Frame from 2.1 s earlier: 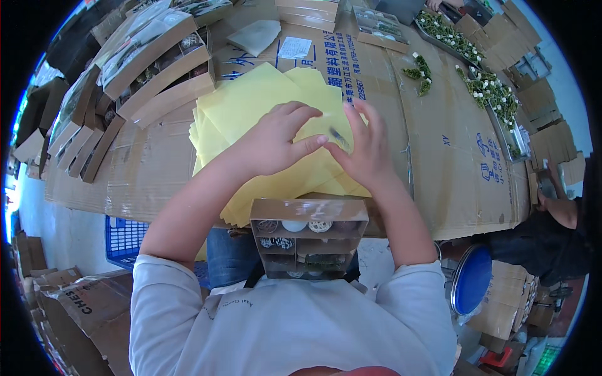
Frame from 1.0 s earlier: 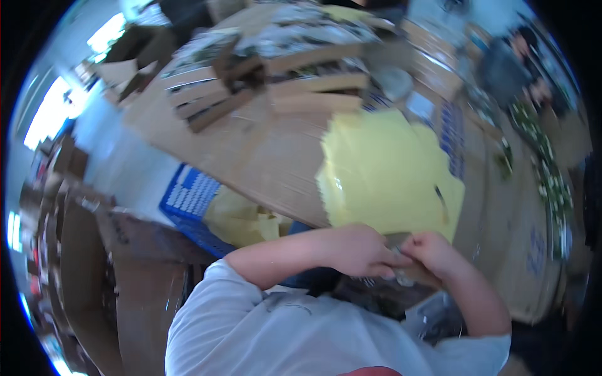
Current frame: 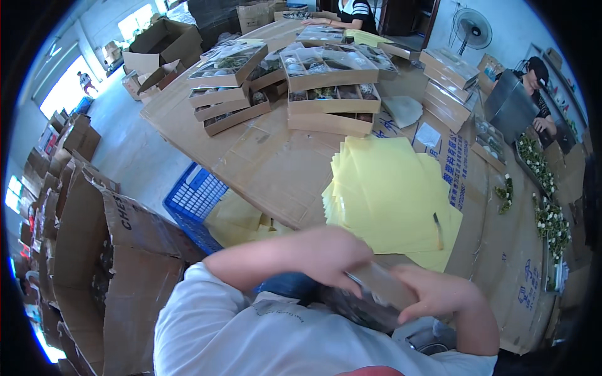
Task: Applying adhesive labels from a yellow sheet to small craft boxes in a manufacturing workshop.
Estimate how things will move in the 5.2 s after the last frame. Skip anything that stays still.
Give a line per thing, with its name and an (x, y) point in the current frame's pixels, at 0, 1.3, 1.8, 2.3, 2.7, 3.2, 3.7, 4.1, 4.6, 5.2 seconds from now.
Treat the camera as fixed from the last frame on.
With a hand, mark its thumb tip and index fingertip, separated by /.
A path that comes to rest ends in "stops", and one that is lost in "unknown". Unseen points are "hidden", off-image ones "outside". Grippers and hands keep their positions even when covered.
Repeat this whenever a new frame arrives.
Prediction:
cardboard craft box with clear lid: (369, 295) (343, 70) stops
cardboard craft box with clear lid: hidden hidden hidden (526, 264) (526, 273) (522, 264) (499, 312) (489, 334) (359, 291) (371, 284)
small blade with taped handle: (438, 230) (438, 227) (436, 219) (439, 231) (439, 231) (439, 231) (439, 231) (439, 231) (439, 231) (421, 227)
left hand: (354, 290)/(359, 259) (325, 291)/(339, 289) (263, 285)/(274, 267) (261, 259)/(264, 247) (273, 273)/(279, 260) (273, 265)/(278, 251) (284, 269)/(287, 260) (303, 279)/(303, 272) (330, 305)/(334, 276) (382, 214)/(390, 201)
right hand: (400, 307)/(394, 282) (430, 226)/(426, 223) (430, 222)/(426, 221) (506, 223)/(511, 224) (523, 290)/(530, 295) (529, 259)/(533, 265) (512, 309)/(516, 313) (496, 346)/(496, 344) (389, 293)/(398, 263) (425, 225)/(422, 221)

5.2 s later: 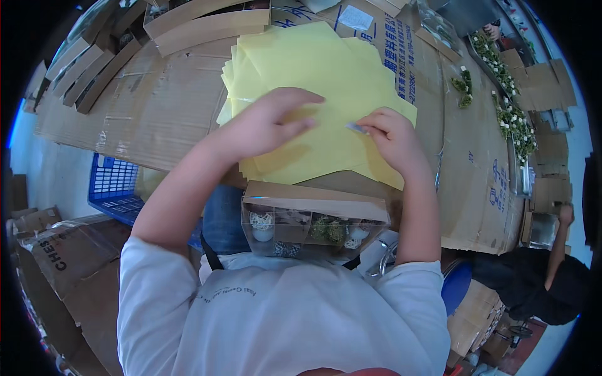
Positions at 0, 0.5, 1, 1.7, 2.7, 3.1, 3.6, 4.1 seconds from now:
cardboard craft box with clear lid: (313, 222) (313, 222) (313, 222) (321, 229) (342, 259) (346, 260) (336, 263) (316, 217)
small blade with taped handle: (365, 130) (342, 137) (332, 137) (366, 142) stops
left hand: (305, 124)/(314, 104) (310, 147)/(325, 128) (291, 138)/(293, 130) (273, 241)/(295, 193) (315, 272)/(343, 245) (320, 272)/(338, 242) (305, 268)/(311, 233) (262, 244)/(256, 231)
right hand: (370, 126)/(365, 121) (344, 133)/(343, 132) (332, 137)/(336, 126) (334, 244)/(339, 189) (338, 233)/(336, 233) (336, 232)/(338, 233) (325, 276)/(334, 252) (353, 204)/(345, 174)

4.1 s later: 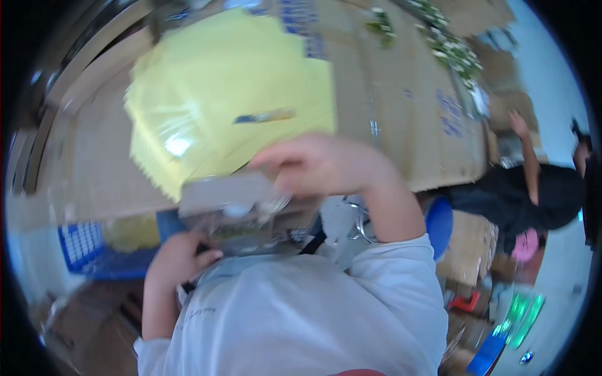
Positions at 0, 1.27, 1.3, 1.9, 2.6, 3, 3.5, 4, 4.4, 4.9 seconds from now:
cardboard craft box with clear lid: (246, 214) (250, 207) (250, 207) (250, 207) (249, 214) (274, 226) (272, 229) (282, 226) (255, 241) (251, 221)
small blade with taped handle: (263, 117) (262, 110) (262, 110) (258, 108) (255, 113) (255, 113) (255, 113) (255, 113) (251, 111) (271, 100)
left hand: (215, 258)/(207, 247) (223, 134)/(232, 116) (223, 135)/(233, 118) (198, 110)/(208, 104) (229, 217)/(228, 167) (244, 246)/(234, 207) (243, 248)/(243, 160) (256, 255)/(266, 210) (208, 279)/(191, 236) (198, 138)/(202, 118)
right hand: (270, 189)/(256, 161) (282, 97)/(280, 97) (282, 97)/(280, 97) (278, 99)/(278, 96) (277, 196)/(252, 142) (258, 185)/(255, 168) (246, 182)/(251, 191) (255, 200)/(263, 197) (255, 129)/(269, 119) (285, 96)/(280, 92)

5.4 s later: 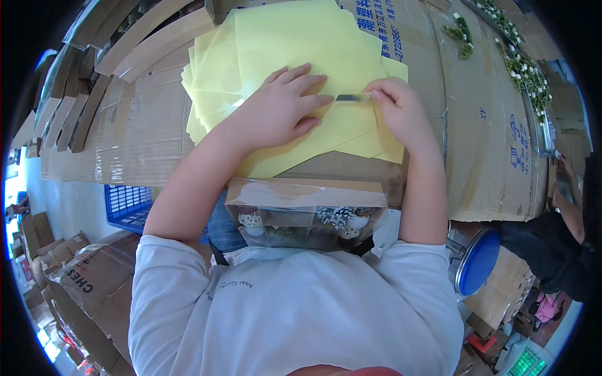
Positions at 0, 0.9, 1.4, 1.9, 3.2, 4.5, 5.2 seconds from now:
cardboard craft box with clear lid: (306, 214) (306, 214) (306, 214) (306, 214) (322, 238) (297, 202) (297, 202)
small blade with taped handle: (357, 98) (354, 103) (351, 106) (354, 109) (354, 109) (376, 104) (374, 97)
left hand: (311, 118)/(327, 97) (313, 121)/(324, 105) (283, 98)/(304, 86) (258, 192)/(284, 146) (292, 255)/(317, 220) (323, 109)/(331, 93) (328, 115)/(344, 98)
right hand: (373, 94)/(367, 91) (363, 95)/(364, 92) (357, 99)/(361, 85) (371, 114)/(367, 83) (308, 203)/(310, 200) (389, 99)/(386, 97) (390, 84)/(383, 84)

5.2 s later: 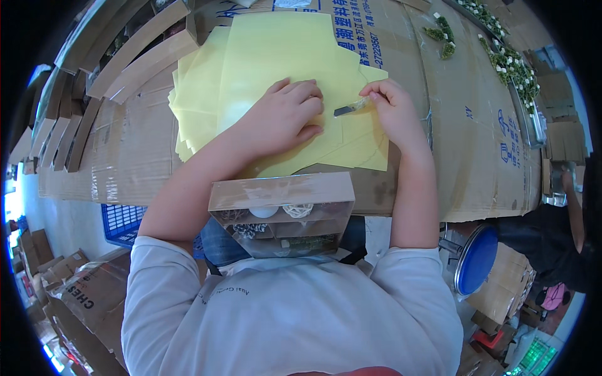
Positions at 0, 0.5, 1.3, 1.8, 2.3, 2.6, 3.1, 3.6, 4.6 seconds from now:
cardboard craft box with clear lid: (284, 214) (284, 214) (284, 214) (284, 214) (284, 214) (296, 231) (300, 227) (291, 236) hidden
small blade with taped handle: (355, 107) (356, 105) (346, 108) (336, 116) stops
left hand: (311, 129)/(326, 111) (314, 129)/(317, 115) (309, 131)/(313, 119) (256, 82)/(271, 90) (236, 159)/(274, 123) (272, 230)/(270, 189) (275, 239)/(295, 199) (276, 264)/(267, 221) unknown
right hand: (371, 92)/(365, 92) (370, 94)/(361, 95) (363, 95)/(357, 95) (351, 104)/(348, 98) (327, 108)/(330, 103) (290, 168)/(289, 167) (290, 187)/(292, 188) (282, 237)/(292, 229) (394, 75)/(386, 67)

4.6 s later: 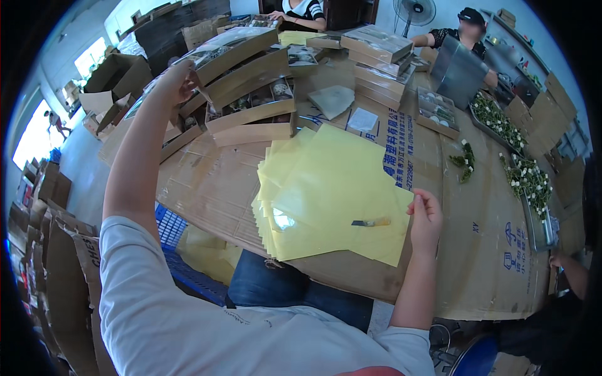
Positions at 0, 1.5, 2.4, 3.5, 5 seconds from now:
cardboard craft box with clear lid: hidden (514, 254) (488, 268) (319, 283) (319, 290)
small blade with taped handle: (371, 223) (371, 223) (371, 223) (371, 223) (373, 194)
yellow label backing sheet: (337, 190) (337, 190) (337, 190) (337, 190) (172, 247)
left hand: (193, 60)/(194, 69) (247, 190)/(249, 179) (239, 188)/(241, 183) (268, 275)/(273, 249) (179, 262)/(181, 257)
right hand: (418, 196)/(413, 189) (466, 238)/(471, 234) (489, 254)/(501, 251) (350, 305)/(342, 299) (378, 206)/(379, 195)

